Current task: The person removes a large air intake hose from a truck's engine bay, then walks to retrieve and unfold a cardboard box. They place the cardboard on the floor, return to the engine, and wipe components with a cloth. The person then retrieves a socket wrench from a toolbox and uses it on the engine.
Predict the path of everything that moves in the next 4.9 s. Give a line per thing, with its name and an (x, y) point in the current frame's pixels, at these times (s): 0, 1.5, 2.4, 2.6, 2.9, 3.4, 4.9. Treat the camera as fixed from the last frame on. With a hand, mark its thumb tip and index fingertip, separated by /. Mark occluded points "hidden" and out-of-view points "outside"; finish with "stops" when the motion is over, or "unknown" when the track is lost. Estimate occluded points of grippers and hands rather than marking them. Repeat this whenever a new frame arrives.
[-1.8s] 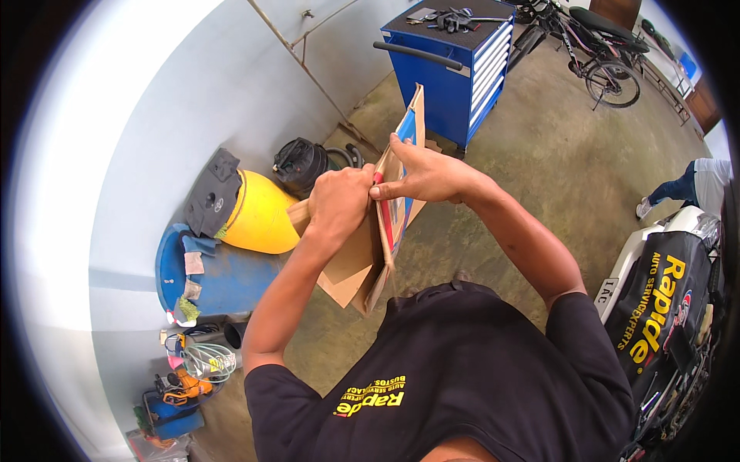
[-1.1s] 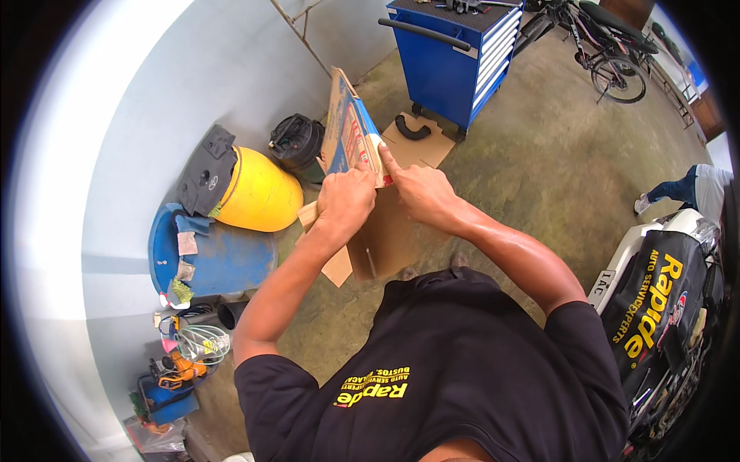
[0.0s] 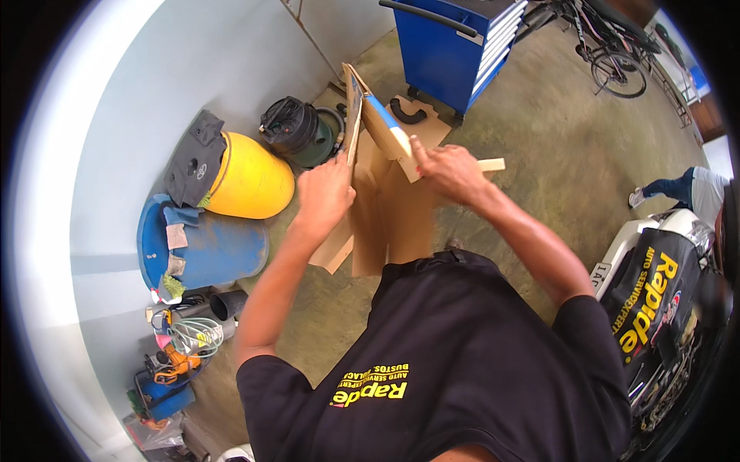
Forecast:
large printed cardboard box: (379, 179) (397, 207) (428, 166) stops
left hand: (346, 181)/(341, 166) (376, 268)/(358, 274) (386, 261)/(379, 263) (391, 246)/(389, 249) (404, 196)/(405, 195) (554, 274)/(555, 268) (643, 415)/(643, 410)
right hand: (426, 163)/(417, 134) (473, 169)/(479, 160) (467, 201)/(471, 197) (500, 277)/(501, 279) (556, 334)/(558, 332) (475, 440)/(465, 439) (623, 399)/(621, 396)

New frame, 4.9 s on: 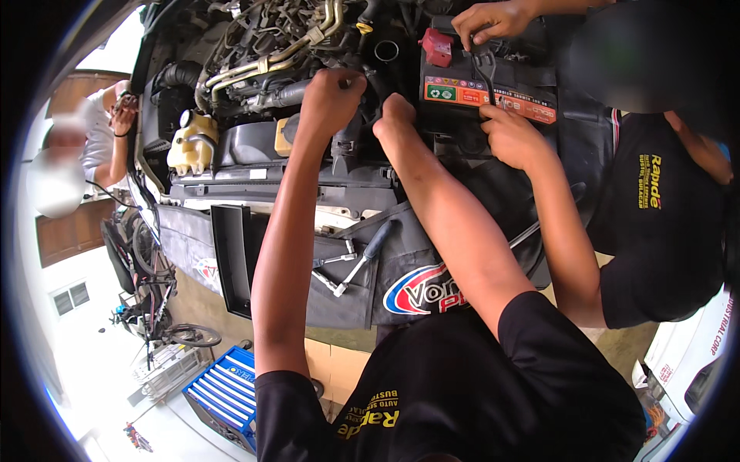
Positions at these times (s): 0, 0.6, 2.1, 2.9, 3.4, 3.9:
left hand: (362, 79)/(357, 77) (392, 65)/(383, 61) (462, 334)/(446, 281) (442, 377)/(441, 376) (459, 403)/(460, 402) (407, 406)/(405, 404)
right hand: (389, 96)/(390, 96) (395, 73)/(405, 71) (430, 279)/(389, 265) (351, 367)/(337, 362) (330, 439)/(335, 433) (319, 396)/(312, 392)

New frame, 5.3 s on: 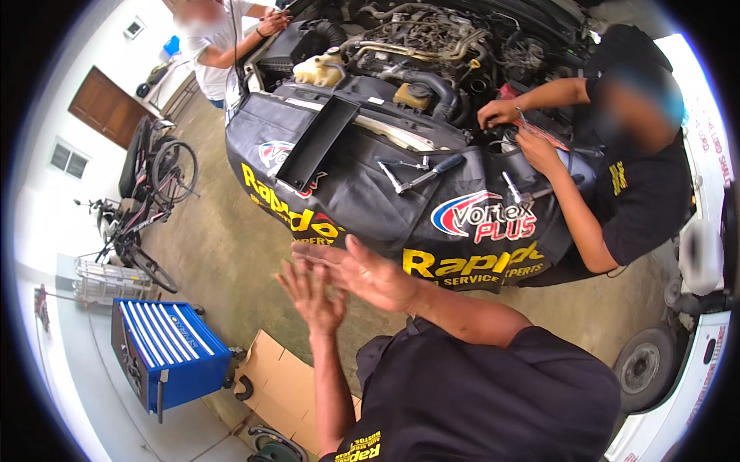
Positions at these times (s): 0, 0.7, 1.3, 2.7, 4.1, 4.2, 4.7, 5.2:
left hand: (335, 281)/(316, 260) (300, 330)/(302, 329) (499, 386)/(494, 377) outside outside outside outside outside
right hand: (347, 242)/(302, 252) (501, 371)/(504, 377) outside outside unknown

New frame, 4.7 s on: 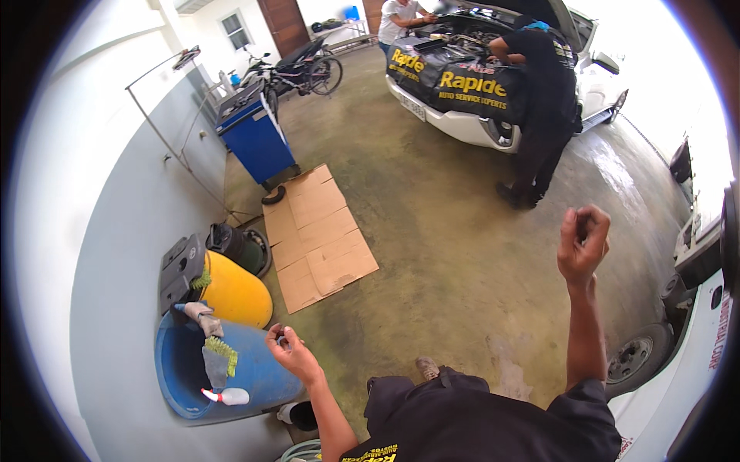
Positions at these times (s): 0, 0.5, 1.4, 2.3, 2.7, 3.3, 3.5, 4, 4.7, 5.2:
left hand: (285, 329)/(279, 325) (313, 274)/(324, 285) (314, 311)/(318, 318) unknown
right hand: (565, 213)/(580, 213) (543, 304)/(547, 302) (491, 400)/(496, 397) unknown

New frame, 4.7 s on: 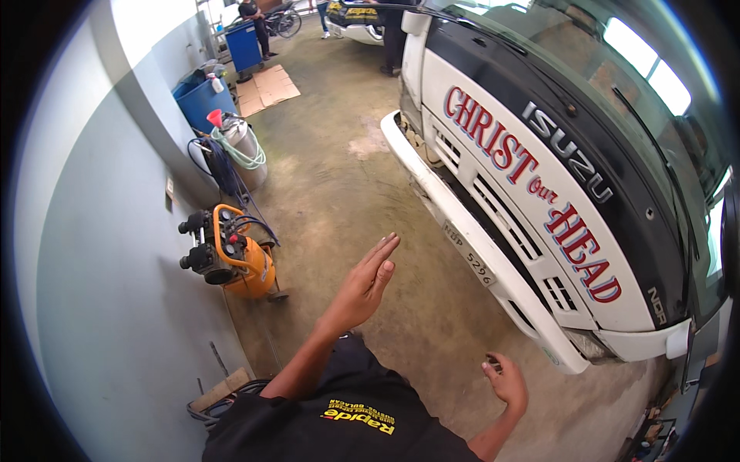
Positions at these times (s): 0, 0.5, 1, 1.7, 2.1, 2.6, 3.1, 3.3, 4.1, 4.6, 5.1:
left hand: (393, 264)/(397, 238) (277, 219)/(279, 202) (302, 191)/(300, 167) (317, 197)/(326, 184) (334, 212)/(342, 197) (418, 256)/(413, 272) (560, 405)/(562, 401) (575, 404)/(569, 400) (636, 414)/(636, 410) (649, 368)/(649, 363) (672, 327)/(671, 325)
right hand: (486, 365)/(492, 354) (437, 260)/(437, 253) (477, 299)/(478, 296) (492, 323)/(496, 317) (488, 324)/(490, 319) (513, 374)/(509, 382) outside outside outside (610, 441)/(607, 443) (607, 430)/(606, 432)

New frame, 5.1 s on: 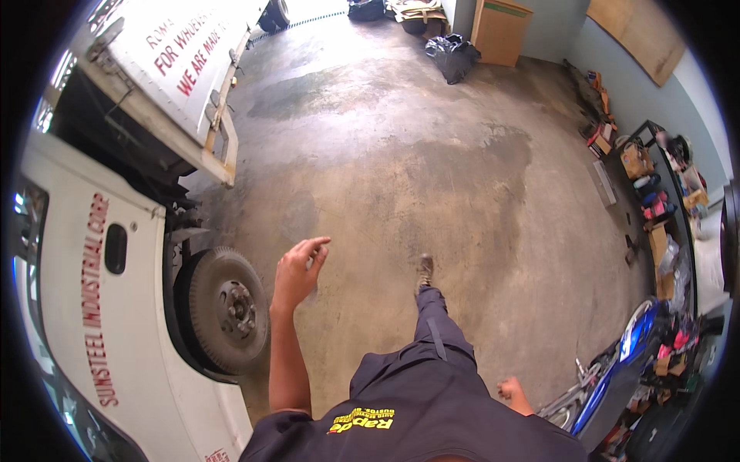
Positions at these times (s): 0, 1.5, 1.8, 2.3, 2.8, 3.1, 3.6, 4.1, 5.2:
pale corrugated cardboard piece: hidden (428, 6) (428, 6) (428, 6) (428, 6) (428, 6) (429, 5) outside outside
left hand: (323, 256)/(323, 246) (341, 77)/(340, 83) (344, 74)/(344, 79) (347, 6)/(346, 8) (355, 9)/(354, 12) (371, 9)/(371, 9) (406, 11)/(409, 8) (410, 7)/(412, 5) (413, 6)/(422, 6)
right hand: (498, 382)/(498, 386) (443, 55)/(446, 58) (430, 27)/(432, 29) (443, 28)/(442, 29) (444, 20)/(451, 23) (441, 17)/(450, 21) (433, 15)/(440, 20) outside/(430, 1) (430, 0)/(432, 2)

